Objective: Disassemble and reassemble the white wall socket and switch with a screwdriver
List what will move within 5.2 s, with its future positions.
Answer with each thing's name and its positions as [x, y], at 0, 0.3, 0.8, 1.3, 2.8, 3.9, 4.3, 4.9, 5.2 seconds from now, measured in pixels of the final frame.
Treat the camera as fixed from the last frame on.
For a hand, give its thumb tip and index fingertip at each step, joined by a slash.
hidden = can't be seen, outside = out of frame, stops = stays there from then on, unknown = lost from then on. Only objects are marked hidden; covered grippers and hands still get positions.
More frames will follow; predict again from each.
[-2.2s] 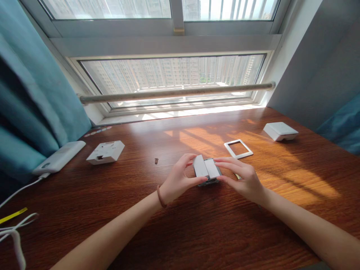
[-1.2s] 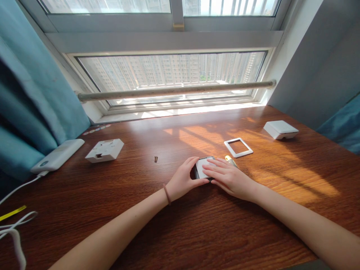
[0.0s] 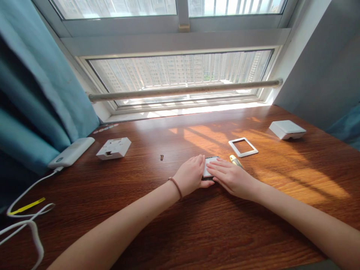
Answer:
white square switch frame: [243, 147] [243, 147] [243, 147] [243, 147] [242, 145] [211, 162] [212, 165] stops
left hand: [214, 183]/[207, 161] [214, 186]/[208, 160] [213, 187]/[210, 154] [214, 182]/[218, 163] [206, 171]/[208, 155] [203, 176]/[202, 151] [203, 182]/[204, 152] [204, 184]/[205, 154] [206, 184]/[205, 155]
right hand: [215, 178]/[205, 170] [216, 179]/[206, 170] [222, 171]/[215, 153] [221, 171]/[213, 160] [251, 144]/[250, 145] [226, 166]/[220, 158] [223, 174]/[219, 163] stops

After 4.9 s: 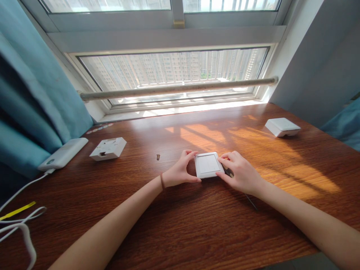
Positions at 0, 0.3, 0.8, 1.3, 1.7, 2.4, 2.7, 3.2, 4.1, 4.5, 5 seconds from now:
white and grey switch module: [209, 167] [209, 167] [209, 166] [208, 165] [209, 167] [212, 169] [212, 167] [213, 169] [208, 163] [148, 132] [142, 141]
white switch rocker: [204, 164] [204, 164] [204, 164] [203, 165] [204, 166] [207, 168] [208, 166] [208, 167] [203, 160] [144, 131] [139, 140]
white square switch frame: [209, 165] [209, 165] [209, 165] [208, 165] [209, 167] [212, 169] [212, 167] [212, 169] [208, 163] [148, 132] [142, 141]
left hand: [201, 182]/[201, 153] [202, 183]/[202, 154] [204, 179]/[200, 153] [202, 163]/[199, 165] [202, 165]/[200, 164] [204, 164]/[204, 162] [203, 163]/[202, 165] [202, 164]/[200, 166] [198, 161]/[197, 161] [141, 131]/[143, 133] [136, 139]/[135, 141]
right hand: [218, 173]/[216, 162] [218, 174]/[214, 160] [218, 175]/[214, 160] [218, 174]/[214, 160] [221, 166]/[217, 155] [225, 158]/[223, 159] [226, 156]/[224, 158] [225, 157]/[225, 160] [225, 158]/[219, 156] [224, 158]/[220, 158] [222, 159]/[219, 160]

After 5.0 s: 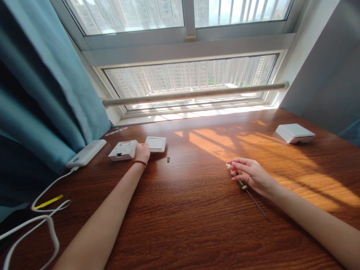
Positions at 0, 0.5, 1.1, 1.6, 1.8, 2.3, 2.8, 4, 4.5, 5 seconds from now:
yellow-handled screwdriver: [245, 187] [245, 187] [245, 187] [245, 188] [250, 185] [267, 162] stops
white wall socket with box: [295, 133] [295, 133] [295, 133] [295, 133] [295, 133] [295, 133] [295, 133] [229, 148] [210, 163] [210, 169]
left hand: [148, 141]/[147, 143] [146, 142]/[144, 145] [145, 144]/[146, 149] [148, 141]/[138, 138] [174, 146]/[171, 138] [208, 185]/[212, 181] [209, 185]/[211, 183] [219, 166]/[213, 152] [208, 177]/[196, 155] unknown
right hand: [232, 164]/[229, 164] [232, 163]/[229, 163] [233, 162]/[230, 163] [230, 174]/[228, 164] [234, 169]/[234, 170] [256, 152]/[255, 152] [252, 149]/[254, 147] [228, 160]/[247, 133] [219, 176]/[217, 157] [222, 184]/[218, 164]

